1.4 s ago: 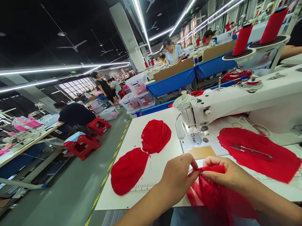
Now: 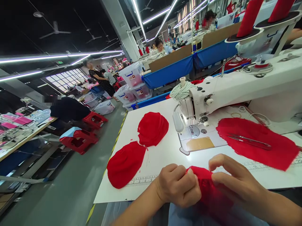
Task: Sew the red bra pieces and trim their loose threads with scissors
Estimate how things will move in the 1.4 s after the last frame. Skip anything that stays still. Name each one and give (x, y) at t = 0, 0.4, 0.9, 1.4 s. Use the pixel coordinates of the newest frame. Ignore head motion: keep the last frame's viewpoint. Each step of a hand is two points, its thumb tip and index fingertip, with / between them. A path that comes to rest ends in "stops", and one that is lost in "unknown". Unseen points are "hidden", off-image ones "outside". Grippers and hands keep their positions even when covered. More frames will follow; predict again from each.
red lace and mesh bra piece: (209, 191) (207, 187) (206, 177) (206, 157)
left hand: (190, 180)/(193, 189) (186, 164)/(191, 170) (193, 154)/(194, 158) (191, 136)/(191, 138)
right hand: (217, 174)/(218, 187) (215, 169)/(209, 172) (203, 153)/(201, 153) unknown

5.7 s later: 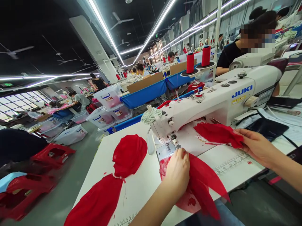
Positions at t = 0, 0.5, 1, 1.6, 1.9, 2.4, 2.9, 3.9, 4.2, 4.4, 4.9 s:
red lace and mesh bra piece: (197, 183) (192, 185) (192, 185) (192, 181) (189, 183) (186, 179) (186, 178) (185, 180) (184, 181) (183, 181) (183, 190)
white paper strip: hidden hidden (199, 144) (179, 153) (171, 155) (171, 151) (171, 150) (170, 151) (170, 150) (171, 151) (166, 154)
left hand: (181, 161)/(191, 161) (188, 141)/(191, 134) (197, 155)/(202, 151) (174, 179)/(176, 166) (176, 182)/(173, 172) (177, 168)/(168, 154) (178, 166)/(168, 152) (172, 163)/(167, 150) (168, 159)/(166, 148) (163, 157)/(164, 148) (167, 174)/(165, 175)

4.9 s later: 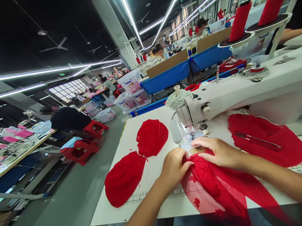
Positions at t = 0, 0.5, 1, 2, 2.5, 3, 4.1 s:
red lace and mesh bra piece: (212, 185) (211, 190) (213, 179) (213, 169) stops
white paper strip: (190, 143) (190, 143) (190, 143) (189, 134) (188, 135) (189, 136) hidden
left hand: (190, 163)/(188, 164) (199, 167)/(196, 166) (193, 153)/(193, 157) (202, 160)/(195, 144) (202, 158)/(194, 144) (200, 155)/(194, 143) (203, 159)/(195, 142)
right hand: (199, 152)/(190, 149) (200, 168)/(203, 165) (202, 151)/(203, 155) (204, 142)/(197, 143) (203, 143)/(198, 144) (202, 141)/(199, 144) (201, 140)/(198, 143)

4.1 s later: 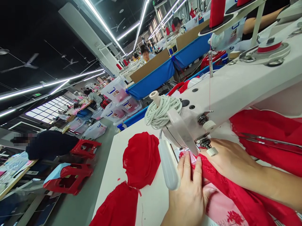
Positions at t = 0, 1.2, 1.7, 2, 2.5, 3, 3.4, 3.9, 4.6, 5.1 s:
red lace and mesh bra piece: (229, 193) (227, 187) (228, 188) (225, 187) (223, 182) (223, 183) (226, 185) (224, 184) (220, 181) (218, 178)
left hand: (214, 184)/(199, 159) (226, 201)/(203, 164) (236, 208)/(204, 166) (236, 210)/(203, 165) (228, 198)/(201, 162) (230, 207)/(202, 164) (238, 211)/(203, 165) (235, 209)/(203, 164) (226, 200)/(199, 161) (225, 195)/(199, 159)

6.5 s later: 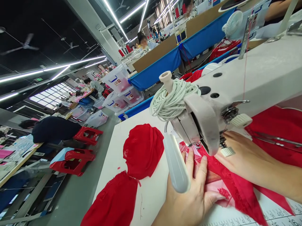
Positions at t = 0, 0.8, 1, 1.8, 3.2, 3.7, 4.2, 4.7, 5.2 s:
red lace and mesh bra piece: (223, 177) (222, 176) (224, 174) (226, 177) outside outside outside outside outside
metal thread scissors: (278, 141) (278, 141) (278, 141) (278, 141) hidden outside (212, 191) (204, 189) (201, 188)
white paper strip: hidden hidden hidden hidden (201, 178) (200, 197) (205, 198) (194, 192) (192, 191)
left hand: (222, 194)/(204, 158) (223, 192)/(203, 156) (223, 194)/(203, 156) (224, 193)/(204, 156) (189, 190)/(183, 191) (197, 202)/(186, 185) (204, 210)/(194, 173) (188, 188)/(183, 164) (186, 186)/(182, 166)

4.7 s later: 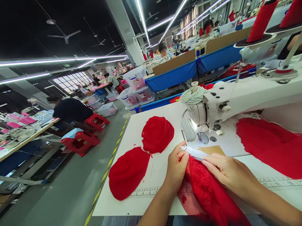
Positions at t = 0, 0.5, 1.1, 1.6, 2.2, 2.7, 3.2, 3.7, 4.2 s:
red lace and mesh bra piece: (204, 190) (203, 189) (202, 187) (201, 188) (200, 188) (201, 188) (199, 189) (205, 183) (212, 179)
metal thread scissors: (200, 159) (198, 158) (198, 157) (208, 153) (204, 162) (209, 158) (220, 152) (231, 145) (231, 145)
white paper strip: (194, 153) (193, 152) (192, 151) (194, 153) (193, 151) (194, 154) (213, 141) (230, 128) (230, 128)
left hand: (190, 152)/(188, 142) (189, 151)/(187, 143) (189, 150)/(186, 141) (191, 152)/(187, 141) (189, 150)/(188, 143) (194, 155)/(190, 142) (194, 164)/(189, 167) (201, 161)/(199, 157) (199, 155)/(197, 158)
right hand: (205, 159)/(211, 174) (203, 158)/(204, 170) (203, 158)/(204, 169) (206, 156)/(202, 147) (202, 160)/(202, 165) (212, 160)/(213, 165) unknown

